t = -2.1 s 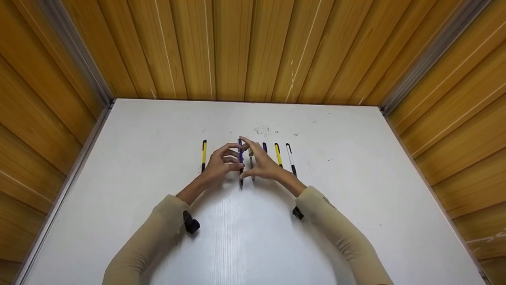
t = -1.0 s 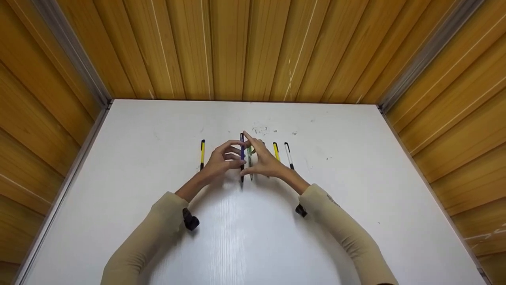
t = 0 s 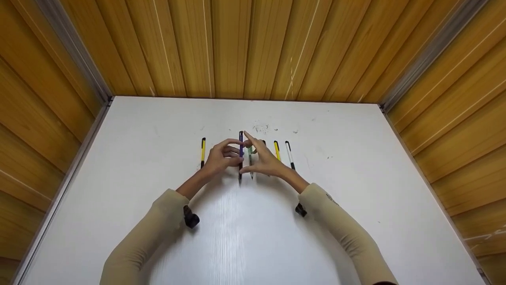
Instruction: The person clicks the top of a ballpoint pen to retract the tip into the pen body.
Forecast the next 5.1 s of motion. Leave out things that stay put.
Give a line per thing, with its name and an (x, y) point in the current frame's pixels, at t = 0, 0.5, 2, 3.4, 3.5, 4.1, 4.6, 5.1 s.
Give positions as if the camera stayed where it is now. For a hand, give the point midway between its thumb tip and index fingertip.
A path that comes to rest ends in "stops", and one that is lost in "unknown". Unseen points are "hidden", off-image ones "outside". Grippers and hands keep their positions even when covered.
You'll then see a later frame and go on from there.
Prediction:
blue pen with black grip: (241, 157) (231, 153) (228, 158) (230, 151) stops
left hand: (246, 154) (236, 152) (236, 152) (257, 157) (256, 156) (257, 153) stops
right hand: (246, 154) (253, 152) (277, 151) (274, 151) (274, 151) (275, 147) (263, 149) (260, 154)

